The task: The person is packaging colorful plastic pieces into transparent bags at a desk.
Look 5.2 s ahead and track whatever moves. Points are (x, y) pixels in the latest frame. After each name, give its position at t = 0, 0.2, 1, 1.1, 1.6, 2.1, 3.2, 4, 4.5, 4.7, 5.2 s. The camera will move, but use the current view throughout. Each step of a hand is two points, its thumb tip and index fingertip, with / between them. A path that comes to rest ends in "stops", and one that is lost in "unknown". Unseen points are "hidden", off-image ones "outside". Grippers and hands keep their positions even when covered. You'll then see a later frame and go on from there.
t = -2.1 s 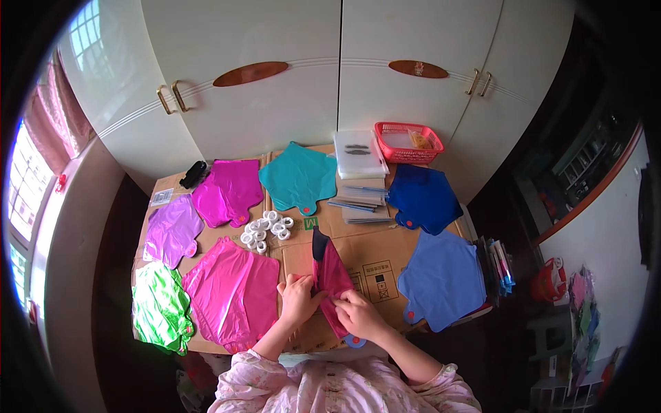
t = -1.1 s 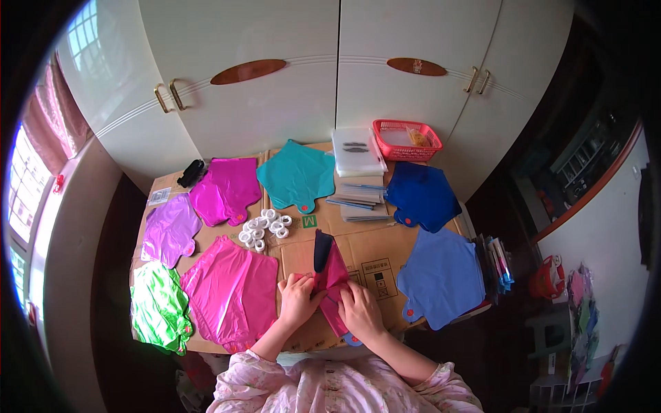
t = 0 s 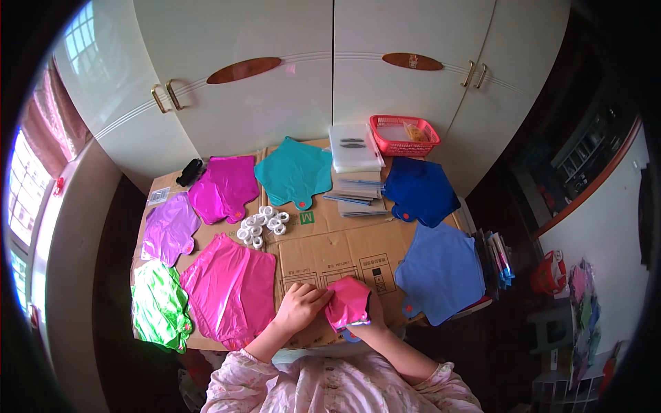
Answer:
pink and blue foil balloon bundle: (348, 304) (348, 306) (349, 308) (349, 308) (351, 310) (351, 319) (327, 306) (324, 306) (326, 298) (330, 295) (333, 295)
left hand: (321, 304)/(331, 290) (318, 307)/(329, 293) (317, 320)/(328, 296) (318, 321)/(328, 297) (318, 322)/(327, 298) (330, 340)/(330, 306) (304, 309)/(296, 321) (300, 306)/(293, 318) (306, 295)/(301, 305) (310, 291)/(306, 300) (312, 291)/(305, 302)
right hand: (336, 311)/(338, 294) (339, 315)/(345, 290) (373, 303)/(358, 287) (364, 287)/(353, 277) (353, 286)/(342, 281) (357, 309)/(340, 302) (348, 305)/(351, 300) (342, 306)/(343, 299) (342, 299)/(345, 295) (348, 293)/(350, 287) (353, 287)/(350, 282)

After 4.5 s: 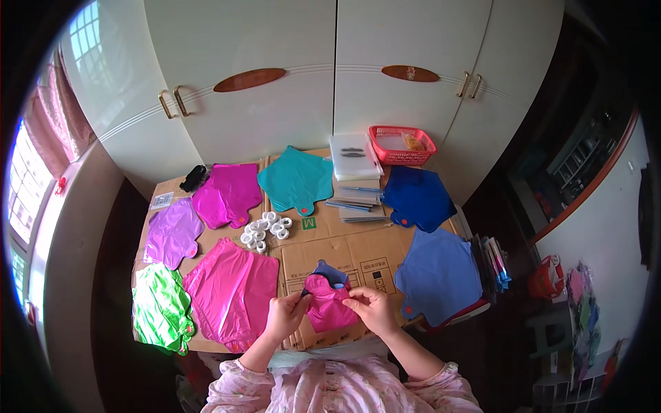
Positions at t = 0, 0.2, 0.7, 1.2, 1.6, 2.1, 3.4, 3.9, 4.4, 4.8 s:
pink and blue foil balloon bundle: (328, 299) (332, 297) (335, 297) (334, 297) (336, 296) (339, 300) (338, 310) (335, 309) (336, 306) (338, 315)
left hand: (309, 297)/(304, 307) (313, 293)/(309, 302) (315, 293)/(308, 304) (315, 293)/(310, 303) (319, 291)/(314, 298) (317, 296)/(315, 287) (319, 323)/(319, 314) (309, 326)/(315, 312) (339, 223)/(340, 220) (346, 216)/(347, 217)
right hand: (344, 301)/(347, 296) (350, 295)/(352, 289) (354, 289)/(352, 284) (350, 291)/(353, 281) (349, 287)/(349, 289) (347, 283)/(346, 281) (351, 302)/(345, 290) (346, 318)/(347, 291) (339, 329)/(338, 299) (339, 339)/(342, 303)

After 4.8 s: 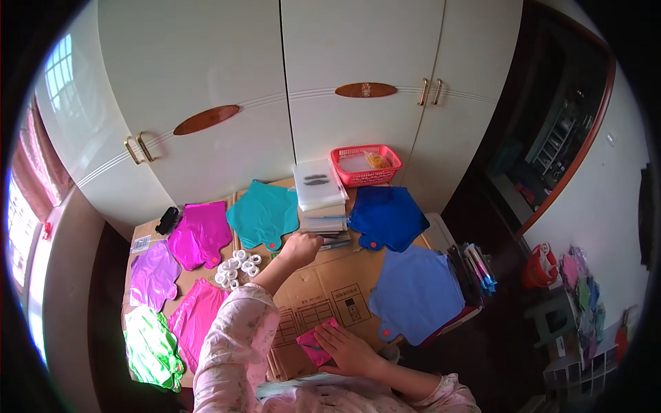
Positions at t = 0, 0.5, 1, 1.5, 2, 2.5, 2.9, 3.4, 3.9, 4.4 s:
pink and blue foil balloon bundle: (316, 344) (328, 362) (301, 314) (303, 313) (307, 314) (308, 314) (309, 322) (309, 322) (305, 321) (311, 322)
backing card with blue flap: (333, 241) (324, 268) (312, 306) (313, 304) (310, 307) (311, 306) (311, 311) (310, 312) (304, 311) (312, 312)
small white ribbon roll: hidden hidden hidden hidden hidden hidden hidden (251, 267) (283, 281) (318, 295)
left hand: (315, 246)/(315, 246) (301, 295)/(303, 293) (280, 351)/(275, 337) (304, 356)/(294, 331) (305, 356)/(305, 331) (309, 362)/(312, 334) (331, 370)/(324, 337) stops
right hand: (321, 367)/(318, 332) (340, 368)/(331, 352) (302, 313)/(298, 306) (301, 315)/(308, 299) (321, 320)/(298, 299) (329, 327)/(298, 302) (288, 280)/(281, 271) (251, 268)/(250, 261) (233, 260)/(234, 258) (320, 288)/(320, 284)

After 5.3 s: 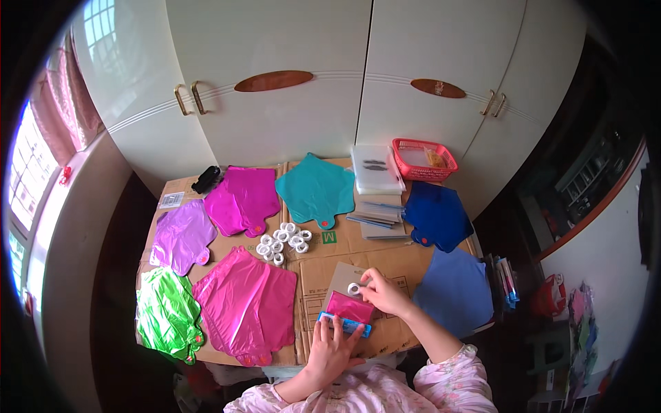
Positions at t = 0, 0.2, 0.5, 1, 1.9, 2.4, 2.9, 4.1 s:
right hand: (359, 293)/(362, 282) (353, 295)/(356, 282) (353, 299)/(357, 295) (354, 298)/(351, 293) (347, 305)/(346, 298) (346, 298)/(345, 294) (351, 297)/(347, 293) (351, 302)/(351, 297)

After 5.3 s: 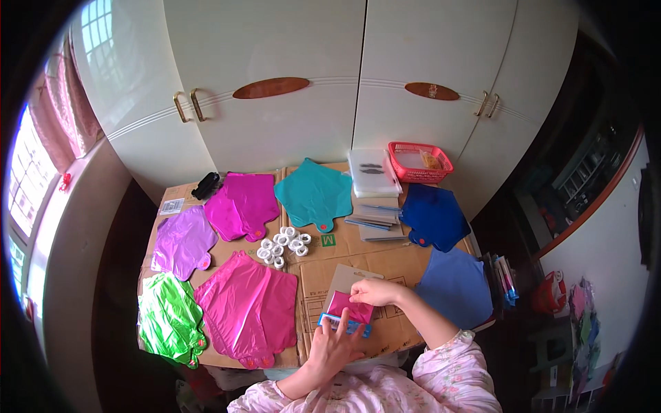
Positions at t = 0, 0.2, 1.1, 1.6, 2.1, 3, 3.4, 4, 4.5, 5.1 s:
pink and blue foil balloon bundle: (350, 309) (351, 308) (350, 310) (351, 307) (352, 307) (335, 301) (340, 312) (342, 315) (346, 316) (351, 309)
transparent plastic bag: (372, 171) (372, 171) (372, 171) (372, 171) (372, 170) (395, 267) (393, 269) (391, 270) (383, 271) (366, 281)
left hand: (360, 353)/(364, 325) (358, 353)/(363, 326) (348, 334)/(358, 318) (350, 334)/(357, 318) (350, 333)/(355, 318) (332, 326)/(340, 312) (337, 339)/(346, 325) (338, 342)/(346, 328) (339, 344)/(349, 331) (346, 337)/(356, 324)
right hand: (349, 299)/(354, 300) (351, 301)/(356, 300) (330, 285)/(323, 266) (378, 194)/(374, 189) (376, 185)/(378, 186) (386, 286)/(387, 278) (386, 287)/(386, 282) (382, 281)/(382, 279) (378, 285)/(378, 284) (362, 296)/(362, 294)

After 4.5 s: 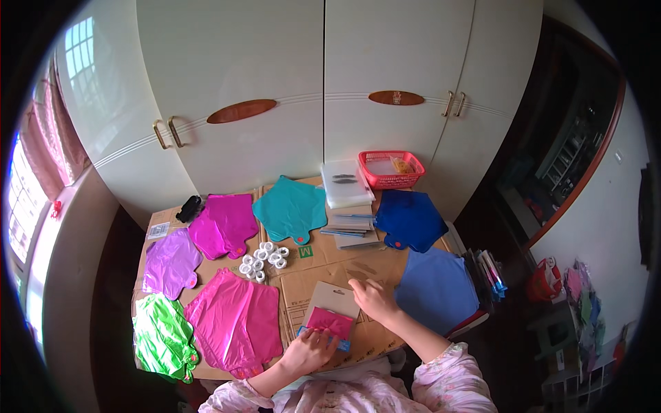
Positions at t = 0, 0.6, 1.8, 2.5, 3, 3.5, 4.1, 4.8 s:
pink and blue foil balloon bundle: (329, 323) (333, 316) (334, 303) (331, 301) (327, 296) (326, 290) (315, 304) (311, 327)
backing card with blue flap: (330, 314) (334, 307) (335, 295) (330, 288) (325, 283) (322, 277) (317, 289) (321, 316)
small white ribbon roll: hidden hidden hidden (326, 286) (321, 280) (318, 275) (311, 287) hidden
transparent plastic bag: (360, 277) (344, 288) (336, 288) (328, 286) (323, 282) (320, 277) (316, 287) (320, 313)
left hand: (326, 350)/(333, 336) (331, 343)/(339, 330) (335, 332)/(341, 315) (308, 316)/(313, 314) (306, 316)/(310, 318) (305, 318)/(304, 318) (316, 322)/(313, 313) (299, 341)/(299, 334)
right hand: (358, 291)/(358, 290) (343, 303)/(342, 301) (351, 320)/(345, 309) (354, 317)/(346, 309) (353, 310)/(346, 311) (347, 313)/(352, 291) (333, 325)/(344, 314) (354, 294)/(349, 293)

